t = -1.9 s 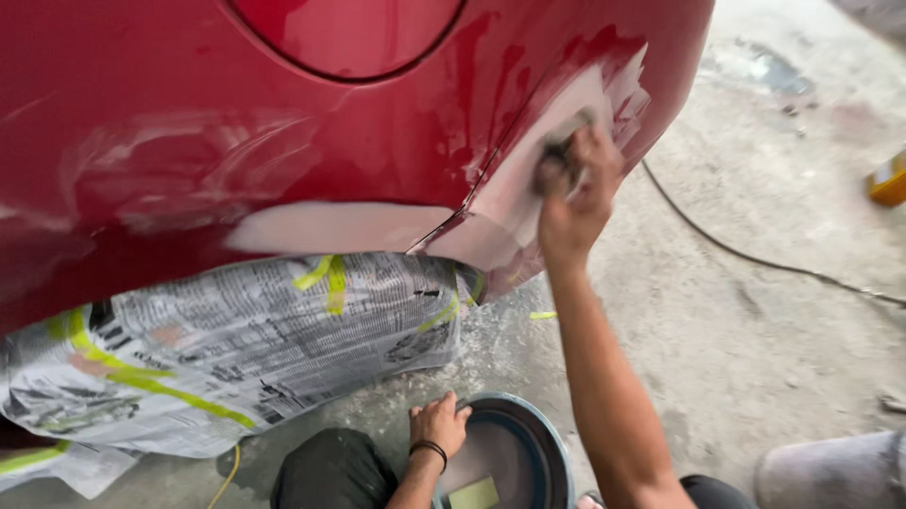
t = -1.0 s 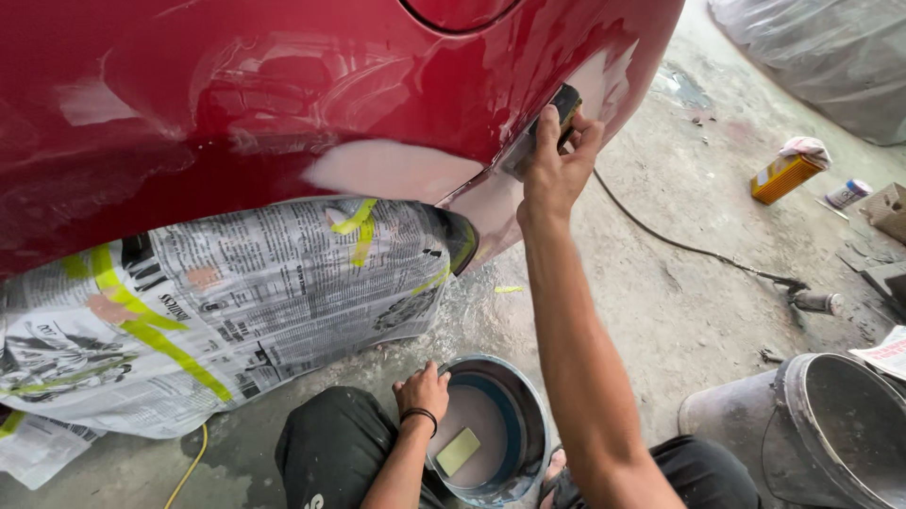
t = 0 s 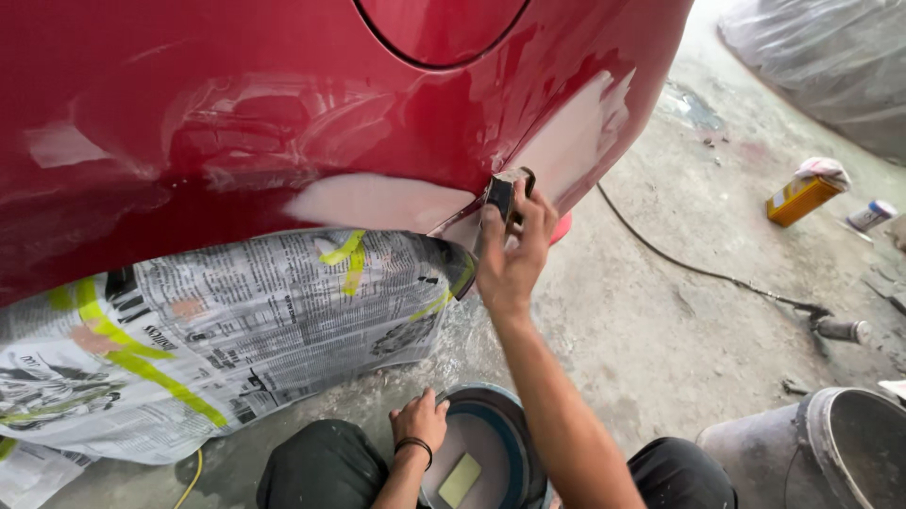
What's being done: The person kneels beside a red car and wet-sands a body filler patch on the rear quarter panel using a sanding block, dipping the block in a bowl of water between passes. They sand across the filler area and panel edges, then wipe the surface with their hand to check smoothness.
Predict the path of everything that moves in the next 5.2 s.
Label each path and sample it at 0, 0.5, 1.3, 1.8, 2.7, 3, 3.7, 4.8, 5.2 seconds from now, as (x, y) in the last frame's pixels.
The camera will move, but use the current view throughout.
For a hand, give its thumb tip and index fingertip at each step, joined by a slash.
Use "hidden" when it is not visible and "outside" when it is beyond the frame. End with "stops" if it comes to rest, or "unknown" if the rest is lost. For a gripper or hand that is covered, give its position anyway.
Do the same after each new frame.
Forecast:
black sanding block wrapped in sandpaper: (504, 201) (527, 184) (515, 212) (483, 211) (480, 200) (518, 151) (501, 176) (493, 190) (515, 194)
left hand: (447, 401)/(433, 396) (444, 405)/(430, 407) (420, 418)/(405, 417) (414, 420)/(400, 416) (415, 420)/(401, 413) (424, 414)/(410, 409) (435, 410)/(422, 405) (432, 407)/(419, 398) (441, 404)/(427, 381)
right hand: (509, 187)/(537, 163) (525, 176)/(545, 159) (508, 219)/(524, 200) (486, 236)/(483, 225) (486, 208)/(486, 188) (504, 197)/(501, 171) (490, 212)/(504, 190) (503, 205)/(502, 187) (504, 199)/(530, 175)

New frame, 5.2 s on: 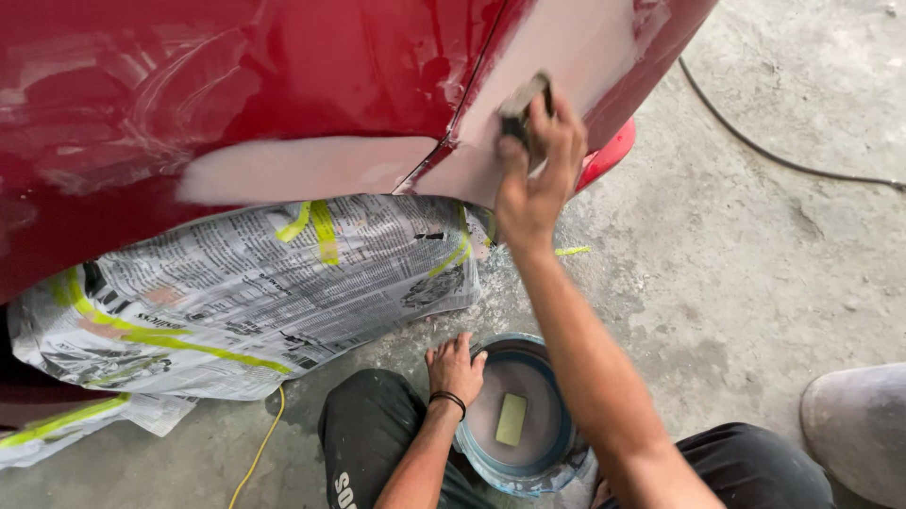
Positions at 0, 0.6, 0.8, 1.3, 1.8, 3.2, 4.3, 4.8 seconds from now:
black sanding block wrapped in sandpaper: (527, 113) (664, 241) (691, 235) (665, 207) (666, 214) (599, 282) (500, 111) (545, 51)
left hand: (487, 349)/(472, 327) (523, 409)/(507, 402) (538, 364)/(528, 377) (557, 61)/outside (482, 209)/(523, 149) (508, 406)/(500, 403) outside (485, 341)/(453, 313)
right hand: (514, 121)/(545, 84) (655, 224)/(689, 206) (675, 226)/(702, 216) (650, 213)/(680, 197) (664, 217)/(688, 208) (635, 276)/(606, 255) (492, 92)/(522, 56) (532, 78)/(553, 28)

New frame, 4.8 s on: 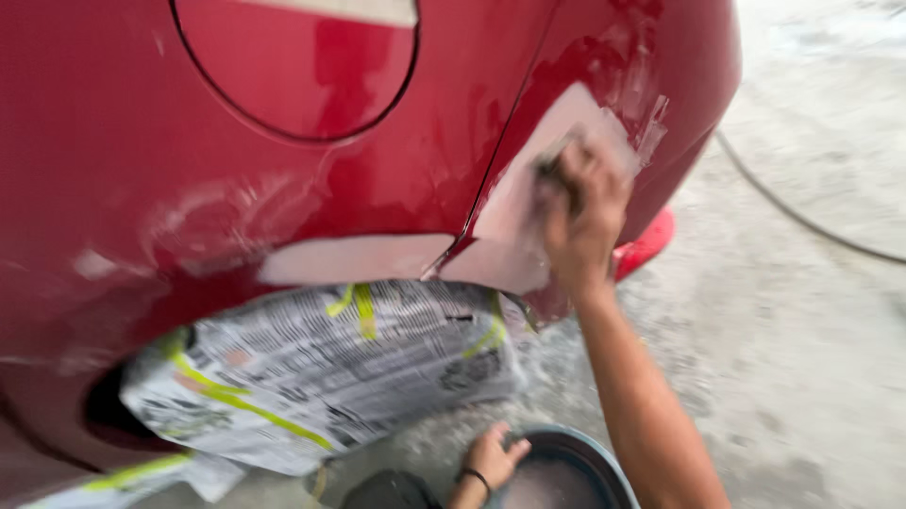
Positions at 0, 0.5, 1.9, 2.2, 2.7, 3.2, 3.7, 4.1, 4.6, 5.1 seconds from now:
black sanding block wrapped in sandpaper: (561, 170) (612, 118) (509, 176) (487, 213) (508, 218) (521, 227) (498, 217) (519, 226) (545, 253) (533, 255)
left hand: (533, 437)/(501, 403) (544, 439)/(520, 420) (487, 478)/(446, 491) (501, 454)/(461, 455) (497, 462)/(453, 467) (494, 459)/(453, 456) (496, 458)/(446, 453) stops
right hand: (552, 190)/(565, 153) (589, 151)/(610, 136) (498, 207)/(506, 198) (481, 227)/(463, 209) (499, 235)/(490, 212) (515, 243)/(504, 226) (508, 243)/(499, 228) (522, 247)/(521, 229) (536, 260)/(538, 248) (517, 244)/(508, 246)

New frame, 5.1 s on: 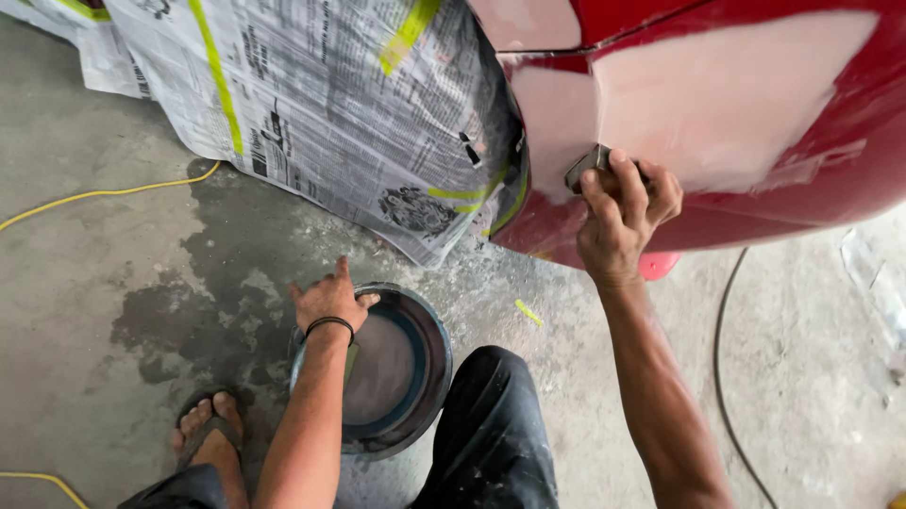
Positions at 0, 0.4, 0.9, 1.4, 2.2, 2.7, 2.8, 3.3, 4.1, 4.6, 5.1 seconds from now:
black sanding block wrapped in sandpaper: (600, 173) (627, 105) (596, 102) (607, 159) (617, 177) (613, 142) (623, 111) (610, 137) (835, 135) (703, 151) (665, 149)
left hand: (373, 299)/(338, 255) (374, 297)/(342, 254) (371, 300)/(339, 256) (370, 301)/(338, 259) (372, 300)/(339, 257) (371, 301)/(340, 257) (368, 303)/(338, 261) (374, 308)/(344, 261) (408, 322)/(398, 313) (421, 323)/(409, 314) (420, 319)/(406, 311)
right hand: (597, 150)/(592, 141) (629, 115)/(615, 95) (613, 120)/(602, 106) (595, 170)/(598, 152) (611, 176)/(612, 161) (600, 176)/(602, 160) (611, 166)/(608, 148) (607, 165)/(615, 144) (759, 143)/(805, 141) (707, 141)/(739, 154) (717, 121)/(757, 134)

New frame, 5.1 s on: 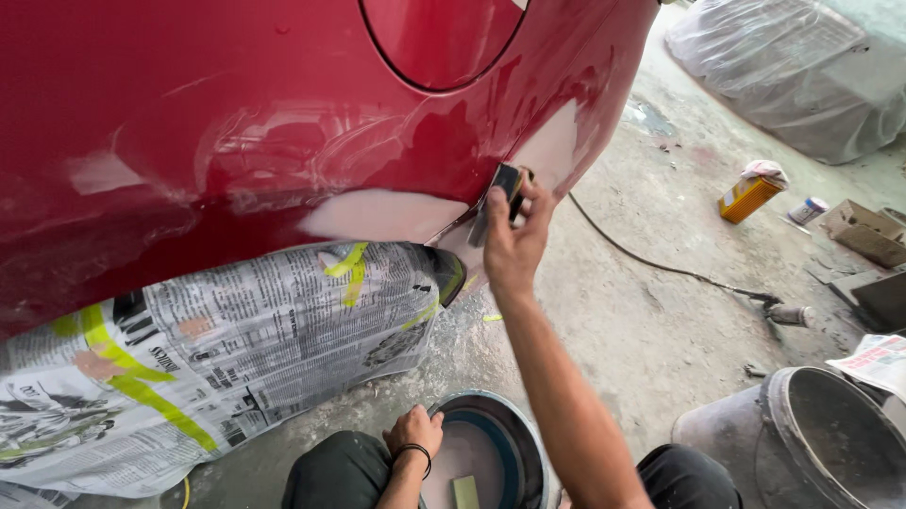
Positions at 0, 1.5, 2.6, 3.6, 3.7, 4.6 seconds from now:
black sanding block wrapped in sandpaper: (504, 197) (549, 150) (475, 197) (516, 351) (529, 342) (520, 324)
left hand: (444, 409)/(427, 414) (419, 429)/(401, 421) (419, 427)/(399, 411) (445, 466)/(438, 472) (451, 448)/(442, 457) (472, 236)/(510, 188)
right hand: (518, 167)/(539, 157) (529, 195)/(541, 174) (486, 218)/(484, 202) (523, 329)/(527, 319) (530, 334)/(530, 326) (528, 320)/(525, 312)

